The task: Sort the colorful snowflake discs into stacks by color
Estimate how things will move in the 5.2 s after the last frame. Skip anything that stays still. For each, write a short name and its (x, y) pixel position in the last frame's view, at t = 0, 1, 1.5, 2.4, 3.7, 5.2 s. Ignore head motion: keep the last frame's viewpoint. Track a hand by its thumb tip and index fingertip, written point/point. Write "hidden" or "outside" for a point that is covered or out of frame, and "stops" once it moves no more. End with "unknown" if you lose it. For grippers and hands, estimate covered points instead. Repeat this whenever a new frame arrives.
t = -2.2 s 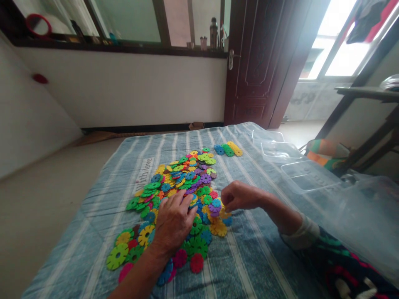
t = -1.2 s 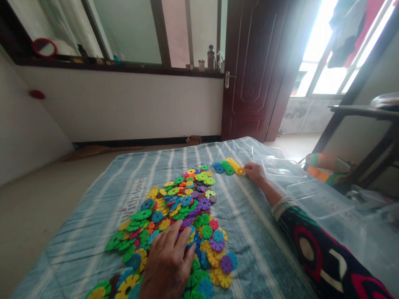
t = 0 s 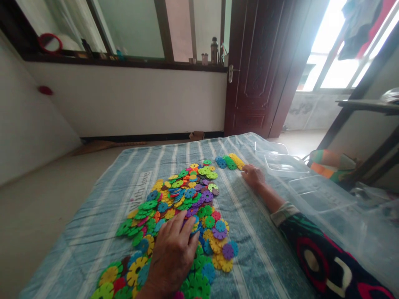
yellow snowflake disc: hidden hidden (222, 229) (244, 167) (242, 166) (242, 171)
left hand: (194, 230)/(195, 219) (227, 259)/(229, 242) (203, 235)/(204, 230) (197, 233)/(201, 226) (199, 234)/(202, 228) (155, 215)/(156, 222)
right hand: (243, 173)/(241, 172) (228, 232)/(221, 223) (228, 229)/(228, 226) (247, 168)/(247, 168) (241, 170)/(242, 168) (179, 261)/(184, 252)

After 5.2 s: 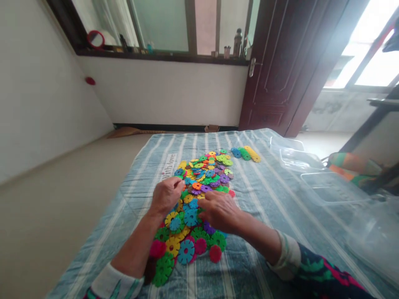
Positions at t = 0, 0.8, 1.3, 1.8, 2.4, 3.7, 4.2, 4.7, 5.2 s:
green snowflake disc: hidden (220, 175) (246, 154) (246, 156) stops
left hand: (183, 182)/(183, 188) (175, 180)/(176, 182) (177, 181)/(177, 183) (177, 181)/(177, 184) (178, 181)/(178, 184) (185, 185)/(186, 189) (183, 185)/(185, 190) (177, 183)/(180, 188) (168, 181)/(170, 186)
right hand: (201, 216)/(203, 212) (222, 177)/(223, 181) (249, 152)/(247, 155) (249, 155)/(247, 155) (247, 159)/(247, 162) (226, 191)/(228, 199) (186, 259)/(180, 246) (198, 209)/(198, 198) (197, 206)/(199, 199)

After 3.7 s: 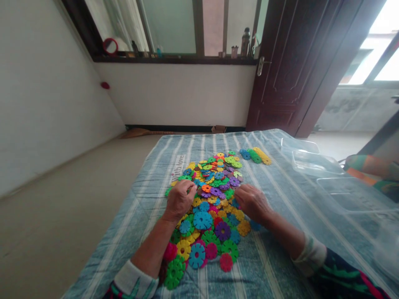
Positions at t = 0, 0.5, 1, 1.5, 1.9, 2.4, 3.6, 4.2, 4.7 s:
yellow snowflake disc: hidden hidden hidden hidden (210, 196) (259, 159) (257, 157) (256, 157) (266, 157)
left hand: (195, 186)/(196, 190) (194, 186)/(195, 191) (187, 184)/(190, 189) (178, 182)/(180, 187) (176, 181)/(177, 184) (171, 181)/(171, 183) stops
right hand: (237, 193)/(238, 201) (198, 262)/(192, 249) (209, 211)/(209, 200) (208, 208)/(209, 201) (211, 195)/(212, 200) (261, 159)/(258, 162) (258, 161)/(257, 161) (256, 160)/(254, 157) (268, 154)/(265, 154)

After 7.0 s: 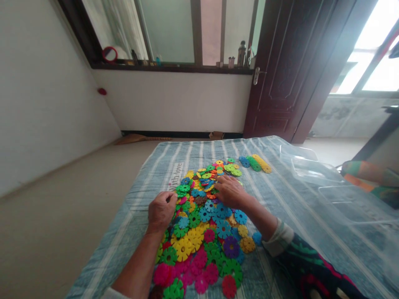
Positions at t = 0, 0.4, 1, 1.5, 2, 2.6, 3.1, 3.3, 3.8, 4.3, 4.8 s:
green snowflake disc: hidden hidden (229, 171) (257, 164) (257, 166) (256, 165) (258, 167) (258, 167) (258, 167) hidden hidden
green snowflake disc: hidden hidden hidden hidden hidden hidden hidden hidden hidden (237, 170) (258, 166)
right hand: (216, 194)/(216, 192) (214, 194)/(217, 193) (229, 167)/(229, 174) (259, 161)/(259, 166) (258, 167)/(257, 167) (256, 170)/(256, 173) (250, 174)/(252, 178) (233, 186)/(233, 188) (217, 193)/(220, 196) (239, 166)/(238, 170) (260, 162)/(259, 166)

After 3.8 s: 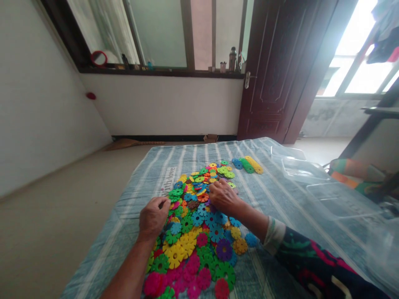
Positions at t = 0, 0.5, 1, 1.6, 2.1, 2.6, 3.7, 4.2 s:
green snowflake disc: hidden (228, 173) (250, 168) stops
left hand: (168, 200)/(170, 202) (168, 200)/(169, 202) (169, 200)/(169, 201) (169, 200)/(169, 202) (169, 200)/(169, 202) (173, 201)/(174, 204) (180, 201)/(180, 204) (180, 200)/(179, 203)
right hand: (210, 197)/(214, 200) (232, 169)/(231, 172) (253, 164)/(252, 168) (251, 172)/(250, 171) (250, 174)/(249, 174) (228, 204)/(230, 209) (225, 271)/(226, 269) (255, 171)/(254, 173)

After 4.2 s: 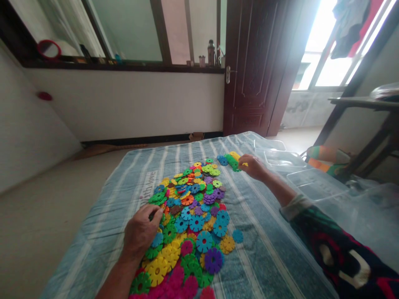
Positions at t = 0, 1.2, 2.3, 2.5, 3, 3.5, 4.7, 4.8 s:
yellow snowflake disc: hidden hidden hidden hidden hidden (207, 224) (240, 163) (240, 163)
right hand: (239, 167)/(239, 170) (237, 170)/(238, 169) (197, 285)/(190, 268) (197, 284)/(190, 272) (194, 281)/(194, 277) (207, 227)/(209, 229) (239, 164)/(237, 166) (239, 164)/(237, 165)

